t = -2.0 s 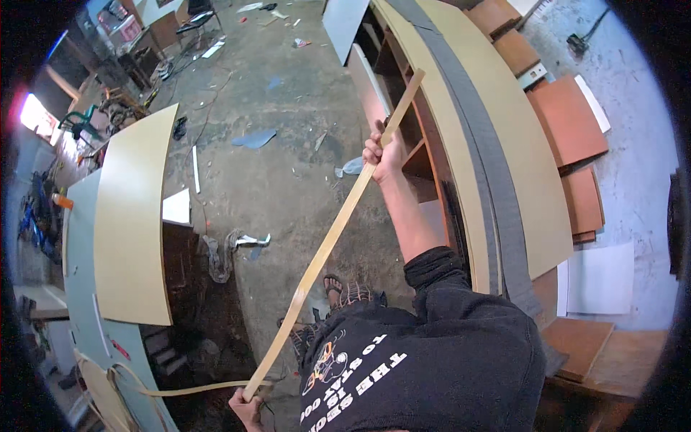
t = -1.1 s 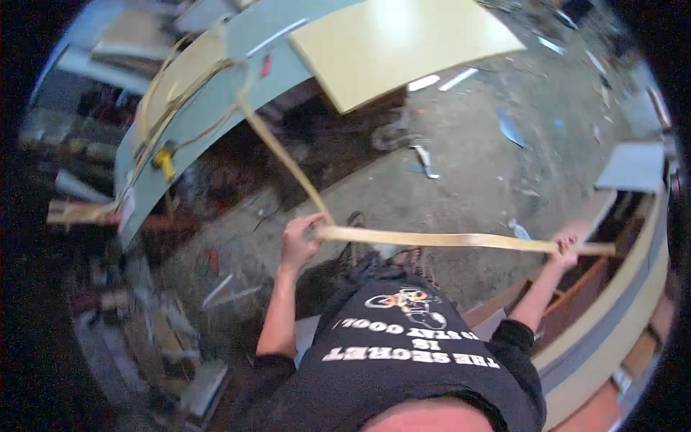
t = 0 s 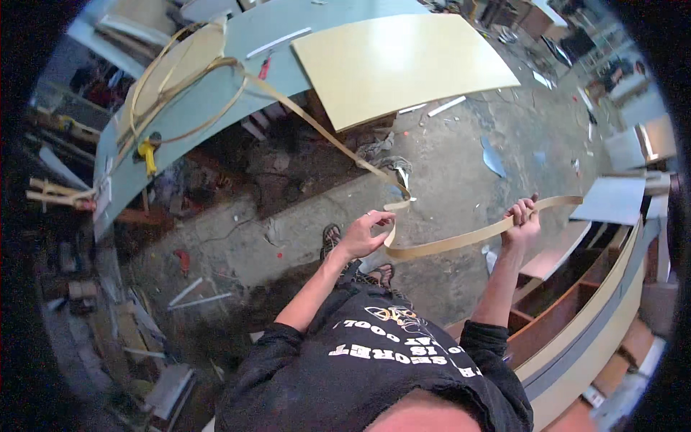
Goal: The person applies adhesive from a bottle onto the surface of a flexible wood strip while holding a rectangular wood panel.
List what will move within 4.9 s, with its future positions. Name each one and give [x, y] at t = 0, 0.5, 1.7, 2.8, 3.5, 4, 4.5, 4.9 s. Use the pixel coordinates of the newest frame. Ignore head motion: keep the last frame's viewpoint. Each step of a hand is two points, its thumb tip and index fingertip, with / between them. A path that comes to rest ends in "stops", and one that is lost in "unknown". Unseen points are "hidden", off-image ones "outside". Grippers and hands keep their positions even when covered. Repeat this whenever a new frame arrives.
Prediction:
long flexible wood edging strip: [432, 248] [416, 221] [378, 148] [376, 137] [384, 136] [385, 129] [382, 130] [388, 128]
left hand: [389, 236]/[394, 220] [358, 182]/[361, 173] [353, 149]/[348, 146] [349, 136]/[347, 138] [354, 134]/[349, 139] [356, 130]/[354, 134] [352, 130]/[351, 134] [342, 133]/[339, 137]
right hand: [537, 208]/[535, 197] [516, 146]/[506, 134] [411, 146]/[406, 137] [404, 134]/[404, 133] [407, 132]/[410, 129] [411, 129]/[416, 126] [414, 128]/[414, 126] [434, 125]/[433, 122]

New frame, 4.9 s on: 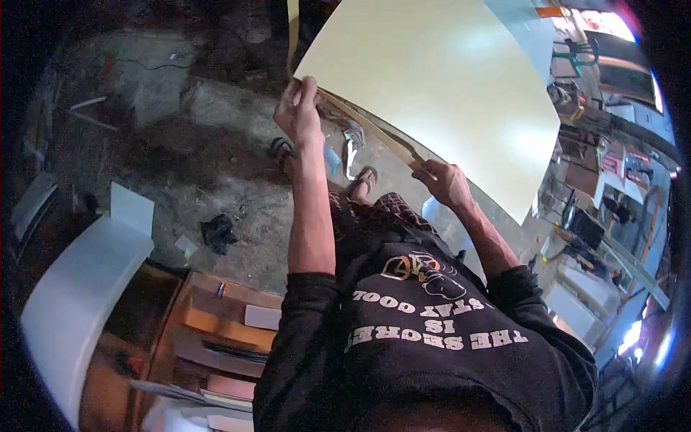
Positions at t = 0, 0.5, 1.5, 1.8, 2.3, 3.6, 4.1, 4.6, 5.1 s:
long flexible wood edging strip: [367, 124] [373, 119] [389, 122] [394, 122] [404, 150] [291, 115] [281, 108] [311, 126] [322, 78]
left hand: [309, 79]/[305, 77] [305, 66]/[292, 62] [334, 84]/[316, 73] [332, 80]/[319, 73] [335, 77]/[324, 73] [331, 74]/[321, 72] [325, 73]/[318, 70] [353, 89]/[329, 89] [348, 87]/[340, 82]
right hand: [417, 173]/[420, 168] [430, 170]/[432, 162] [439, 172]/[446, 168] [446, 175]/[449, 172] [447, 179]/[452, 173] [320, 63]/[321, 55] [310, 61]/[284, 45] [307, 63]/[299, 66] [302, 64]/[298, 63]

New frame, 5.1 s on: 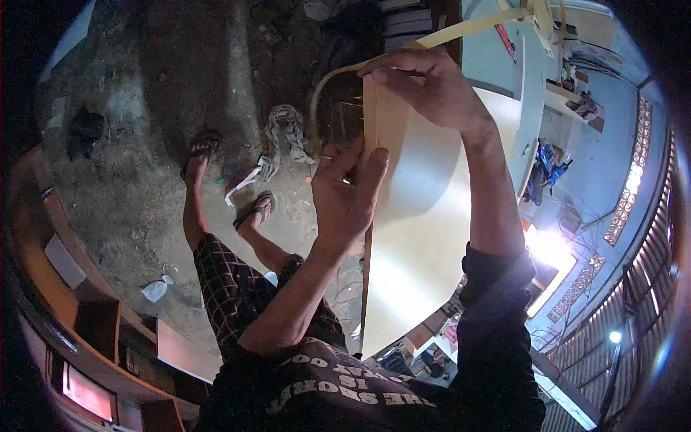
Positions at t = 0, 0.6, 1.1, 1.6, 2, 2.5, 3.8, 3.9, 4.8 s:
long flexible wood edging strip: [369, 113] [282, 164] [304, 113] [291, 115] [297, 102] [318, 102] [299, 121] [303, 121] [375, 168]
left hand: [386, 155]/[375, 137] [383, 152]/[385, 139] [390, 160]/[381, 140] [305, 182]/[293, 156] [371, 148]/[355, 128] [389, 156]/[368, 134] [394, 163]/[386, 140] [396, 160]/[387, 136] [385, 217]/[368, 189]
right hand: [378, 78]/[371, 72] [379, 105]/[363, 84] [389, 120]/[375, 90] [399, 117]/[378, 67] [395, 98]/[378, 68] [397, 94]/[382, 79] [387, 110]/[388, 57] [385, 98]/[389, 64] [444, 160]/[461, 137]

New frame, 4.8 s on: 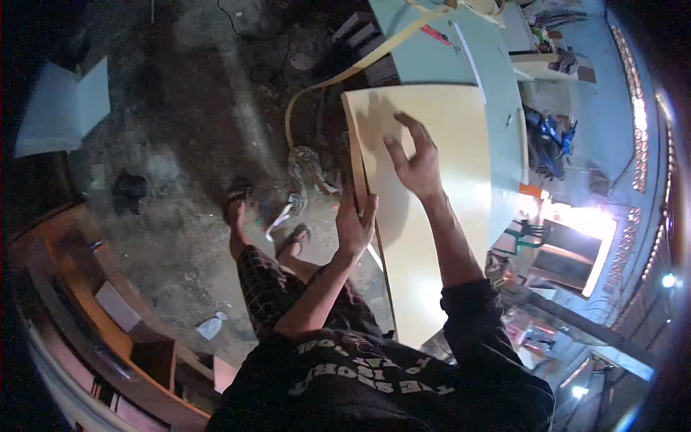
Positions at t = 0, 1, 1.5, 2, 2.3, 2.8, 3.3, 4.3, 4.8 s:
long flexible wood edging strip: [357, 162] [348, 191] [339, 261] [356, 310] [361, 324] [364, 317] [365, 308] [357, 314] [340, 327]
left hand: [373, 194]/[359, 179] [368, 217]/[354, 211] [352, 266]/[353, 263] [355, 257]/[365, 258] [361, 266]/[350, 274] [357, 286]/[352, 282] [359, 324]/[354, 324] [354, 346]/[340, 345] [355, 357]/[338, 354]
right hand: [392, 137]/[400, 118] [401, 294]/[416, 276] [348, 317]/[353, 299] [352, 357]/[352, 345] [363, 367]/[363, 358] [369, 362]/[373, 351] [366, 361]/[381, 345] [489, 281]/[489, 273] [502, 188]/[502, 186]

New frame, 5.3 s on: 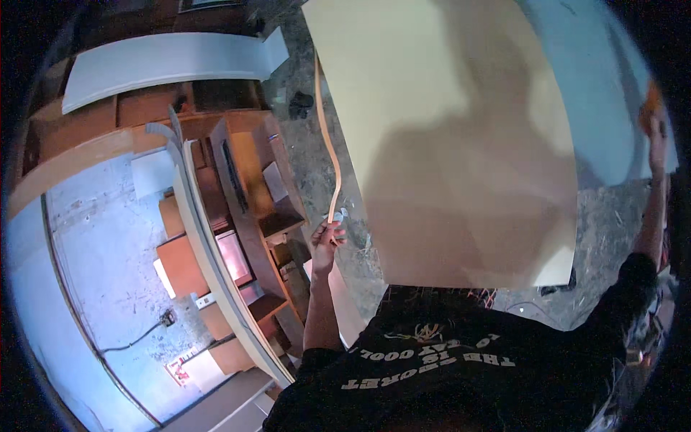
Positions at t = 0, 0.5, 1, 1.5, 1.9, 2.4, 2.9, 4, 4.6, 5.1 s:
long flexible wood edging strip: [337, 184] [321, 184] [308, 187] [308, 192] [309, 191] [307, 195] [307, 195] [314, 186] [318, 199] [322, 202]
plastic bottle of orange adhesive: hidden [391, 268] [329, 212] [331, 218] [332, 220] [330, 228] [332, 223] [403, 255] [430, 297] [435, 238]
left hand: [329, 227]/[333, 222] [315, 214]/[322, 208] [302, 212]/[309, 205] [302, 215]/[310, 206] [304, 215]/[312, 206] [302, 215]/[310, 207] [302, 215]/[310, 209] [307, 216]/[312, 207] [320, 220]/[325, 207] [329, 226]/[331, 218]
right hand: [649, 118]/[650, 110] [444, 272]/[468, 234] [351, 191]/[371, 175] [346, 200]/[366, 191] [345, 203]/[364, 195] [339, 213]/[358, 201] [342, 210]/[360, 199] [453, 263]/[453, 238] [432, 280]/[452, 261] [437, 219]/[454, 212]

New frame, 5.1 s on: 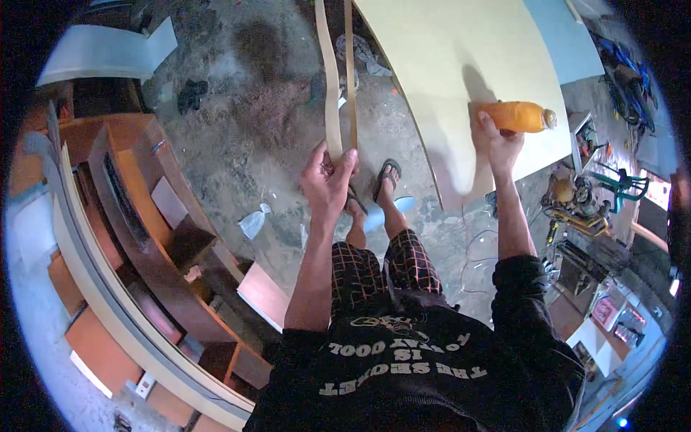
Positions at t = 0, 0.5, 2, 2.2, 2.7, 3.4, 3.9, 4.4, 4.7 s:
long flexible wood edging strip: [333, 119] [343, 101] [317, 180] [347, 209] [376, 194] [358, 182] [332, 194] [316, 194] [323, 177]
left hand: [351, 153]/[345, 145] [373, 168]/[352, 143] [345, 209]/[332, 174] [325, 185]/[297, 148] [339, 164]/[308, 139] [323, 157]/[307, 136] [314, 169]/[296, 148] [303, 173]/[284, 151] [295, 167]/[273, 141]
right hand: [485, 115]/[498, 106] [481, 177]/[499, 161] [382, 207]/[386, 195] [393, 217]/[394, 204] [414, 224]/[415, 204] [402, 216]/[409, 188] [480, 225]/[482, 196] [520, 115]/[536, 100] [498, 142]/[502, 121]

